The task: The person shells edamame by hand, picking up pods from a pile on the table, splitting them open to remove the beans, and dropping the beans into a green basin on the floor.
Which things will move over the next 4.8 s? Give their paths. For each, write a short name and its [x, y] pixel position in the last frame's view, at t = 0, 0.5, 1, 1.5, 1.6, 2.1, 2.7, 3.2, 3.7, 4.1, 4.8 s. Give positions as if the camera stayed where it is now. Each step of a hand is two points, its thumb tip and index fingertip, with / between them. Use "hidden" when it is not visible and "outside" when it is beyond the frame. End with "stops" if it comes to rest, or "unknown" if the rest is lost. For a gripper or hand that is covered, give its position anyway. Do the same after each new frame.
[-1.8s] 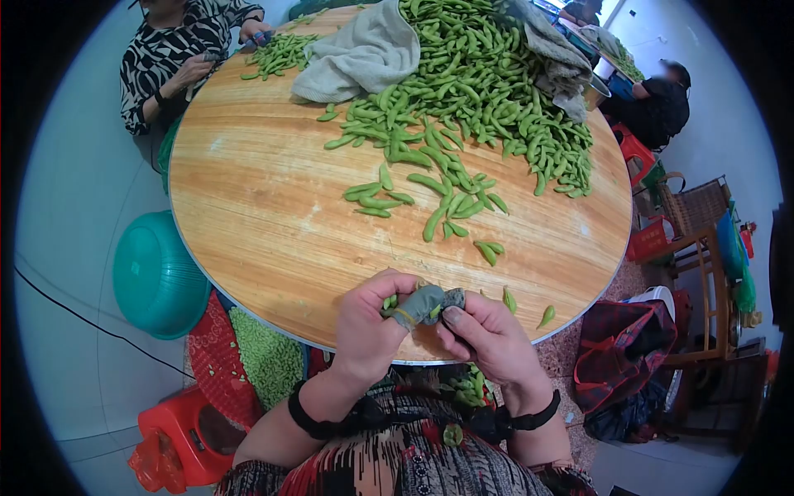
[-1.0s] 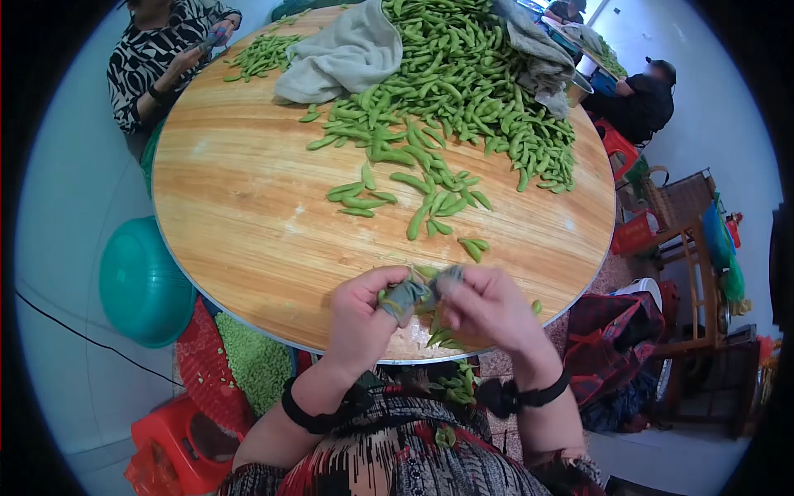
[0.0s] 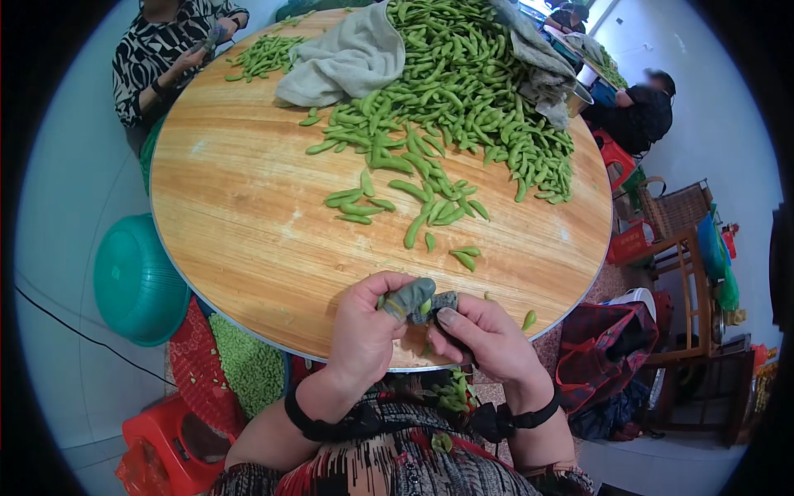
green edamame pod: [426, 306] [437, 320] hidden hidden hidden hidden hidden hidden hidden hidden hidden
green edamame pod: [479, 210] [479, 210] [492, 206] [453, 290] [453, 307] [437, 321] [438, 316] [429, 296] [406, 277] hidden hidden
green edamame pod: hidden hidden hidden [454, 230] [454, 230] [454, 230] [454, 230] [454, 230] [453, 230] [446, 288] [429, 331]
left hand: [416, 293]/[419, 283] [428, 310]/[435, 301] [427, 308]/[446, 281] [441, 319]/[455, 293] [436, 317]/[447, 294] [428, 304]/[427, 293] [426, 311]/[430, 301] [434, 318]/[430, 305] [402, 295]/[412, 285] [425, 306]/[431, 277] [424, 321]/[429, 312]
right hand: [444, 313]/[436, 337] [446, 313]/[438, 327] [489, 206]/[497, 205] [461, 305]/[460, 309] [468, 305]/[462, 309] [457, 309]/[450, 338] [459, 316]/[450, 331] [446, 310]/[441, 322] [464, 233]/[472, 239] [459, 285]/[451, 294] [444, 323]/[437, 339]

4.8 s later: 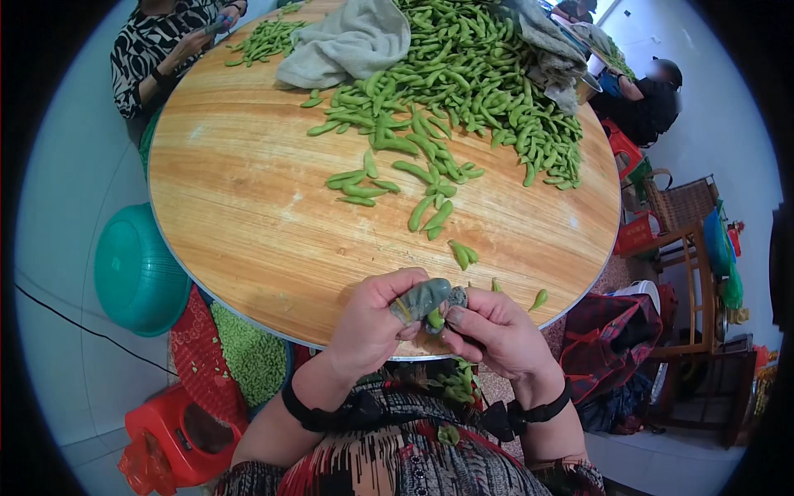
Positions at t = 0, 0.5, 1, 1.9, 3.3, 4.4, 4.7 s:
green edamame pod: [435, 319] [430, 274] [434, 265] hidden hidden hidden hidden
green edamame pod: [439, 217] [439, 217] [439, 217] [436, 215] [436, 290] [439, 261] [435, 261]
left hand: [430, 308]/[436, 298] [437, 288]/[435, 264] [426, 282]/[430, 242] [391, 249]/[397, 236] [432, 287]/[441, 267] [435, 283]/[436, 231] [434, 282]/[436, 253]
right hand: [452, 310]/[443, 327] [449, 287]/[439, 299] [453, 259]/[448, 259] [455, 228]/[460, 212] [449, 295]/[438, 308] [452, 247]/[453, 258] [453, 246]/[453, 256]

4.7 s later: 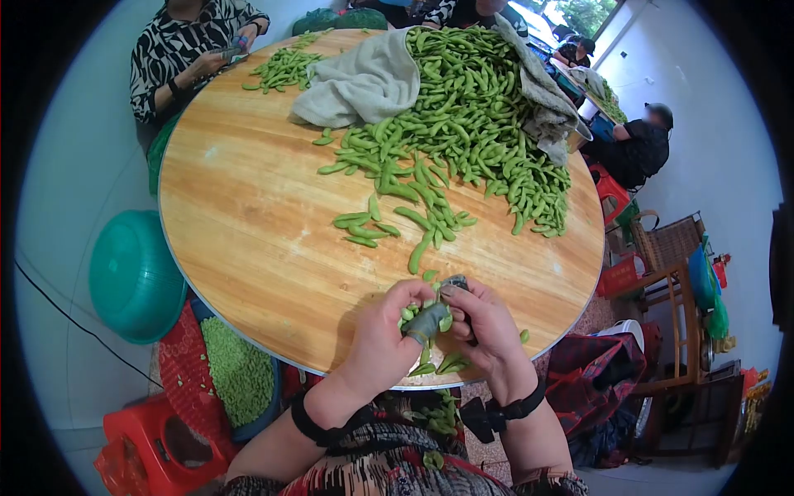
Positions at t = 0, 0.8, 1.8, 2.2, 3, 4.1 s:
long green edamame pod: [418, 254] [418, 254] [413, 319] [423, 333] [417, 291] [436, 316]
left hand: [429, 320]/[432, 294] [412, 325]/[403, 311] [399, 303]/[403, 286] [402, 304]/[416, 301] [412, 309]/[420, 262] [418, 318]/[429, 301]
right hand: [447, 289]/[447, 297] [430, 293]/[434, 308] [436, 319]/[432, 342] [437, 324]/[429, 340] [447, 279]/[442, 286] [449, 294]/[450, 301]

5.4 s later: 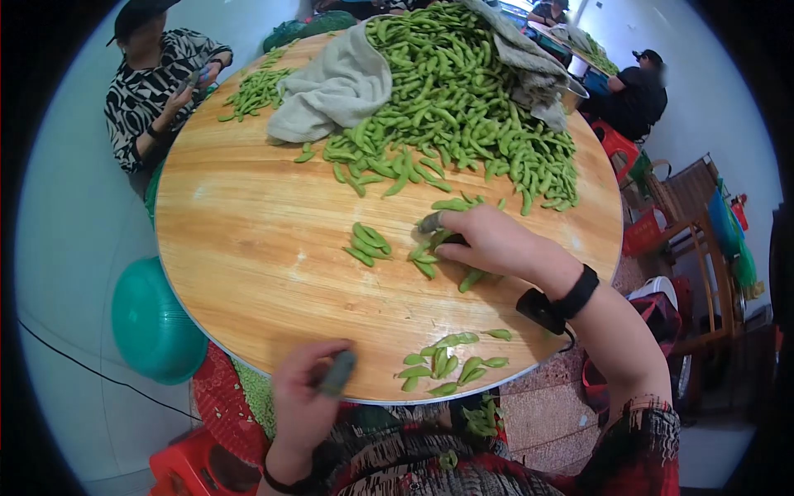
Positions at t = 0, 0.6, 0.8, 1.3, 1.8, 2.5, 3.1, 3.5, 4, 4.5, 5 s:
bunch of green edamame pods: [444, 238] [468, 236] stops
green edamame pod: hidden [466, 268] [461, 301] [461, 326] [435, 334] [401, 312] [413, 325] [418, 322] [414, 305] [433, 333] [459, 368]
green edamame pod: hidden hidden hidden [515, 305] [515, 305] [515, 305] [515, 305] [515, 305] [515, 305] [515, 305] [469, 320]
left hand: [347, 375]/[341, 346] [460, 346]/[473, 306] [476, 335]/[483, 300] [449, 320]/[447, 316] [424, 320]/[424, 314] [416, 329]/[414, 303] [402, 322]/[411, 297] [405, 323]/[411, 297] [411, 318]/[419, 302] [409, 324]/[426, 307] [447, 342]/[457, 316]
right hand: [446, 254]/[443, 239] [490, 273]/[500, 264] [491, 321]/[492, 318] [487, 332]/[494, 356] [462, 327]/[459, 356] [429, 331]/[438, 342] [419, 339]/[434, 345] [418, 339]/[433, 350] [416, 348]/[433, 351] [439, 363]/[453, 362] [489, 333]/[497, 333]

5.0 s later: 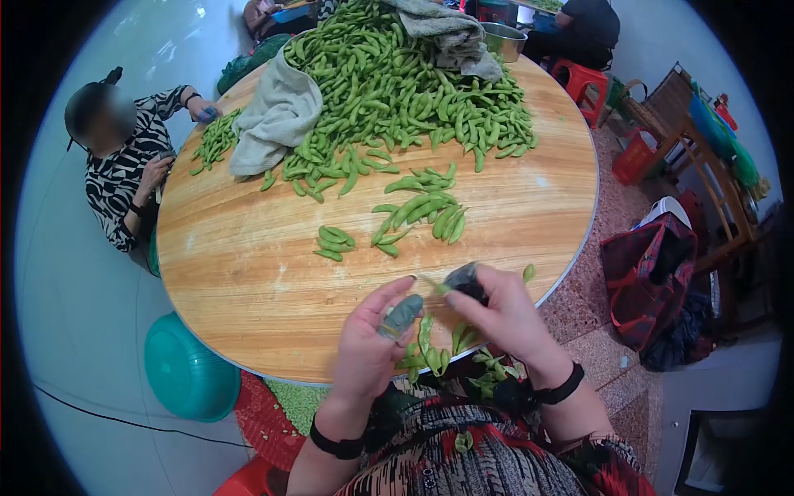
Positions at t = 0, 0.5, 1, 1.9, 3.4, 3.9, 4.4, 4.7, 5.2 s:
green edamame pod: [438, 288] [403, 316] [382, 311] hidden hidden hidden hidden hidden hidden
green edamame pod: [387, 249] [387, 249] [387, 249] [387, 249] [387, 254] [407, 315] [399, 329] [399, 332] [389, 303]
left hand: [406, 312]/[412, 286] [392, 309]/[392, 299] [394, 315]/[395, 310] [390, 326]/[395, 293] [339, 303]/[347, 297] [385, 324]/[393, 301] [378, 318]/[381, 314] [384, 324]/[387, 317] [375, 320]/[382, 289]
right hand: [453, 295]/[465, 293] [418, 319]/[420, 339] [400, 319]/[404, 334] [407, 309]/[417, 320] [384, 262]/[403, 253] [414, 311]/[413, 325] [405, 329]/[409, 351] [406, 328]/[410, 348] [444, 257]/[460, 253]

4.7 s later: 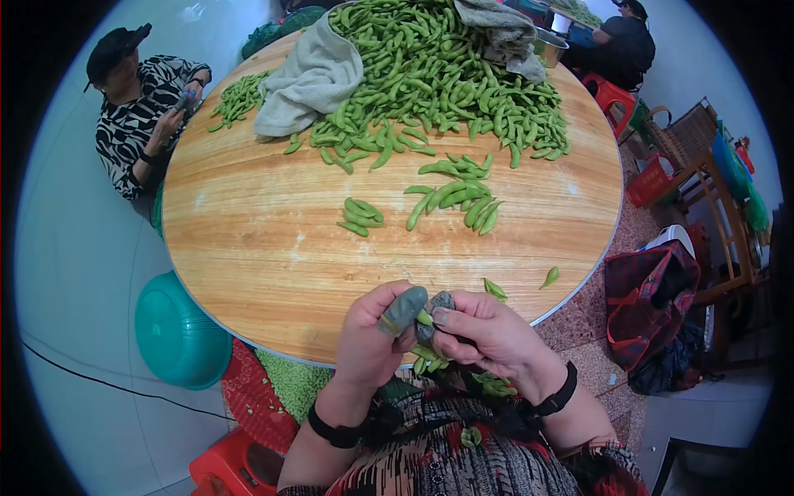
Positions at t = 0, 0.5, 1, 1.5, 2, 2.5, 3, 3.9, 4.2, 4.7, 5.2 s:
green edamame pod: [424, 317] [415, 286] hidden hidden hidden hidden hidden hidden hidden hidden hidden
green edamame pod: hidden hidden [443, 263] [426, 266] [432, 304] [435, 298] [407, 275] hidden hidden hidden hidden
green edamame pod: hidden hidden hidden hidden [352, 228] [352, 228] [352, 228] [352, 228] [351, 229] [408, 256] [410, 284]
left hand: [416, 306]/[420, 300] [402, 301]/[414, 270] [418, 320]/[434, 296] [430, 318]/[441, 274] [417, 294]/[432, 282] [437, 307]/[440, 282] [415, 281]/[411, 234] [291, 256]/[296, 245] [292, 259]/[301, 246] [387, 281]/[399, 251] [397, 275]/[391, 263]
right hand: [438, 314]/[440, 335] [479, 246]/[494, 244] [484, 246]/[493, 237] [446, 275]/[452, 273] [458, 303]/[464, 332] [449, 296]/[456, 319] [422, 265]/[423, 263] [356, 238]/[369, 223] [377, 227]/[380, 221] [417, 254]/[411, 265] [419, 281]/[421, 305]

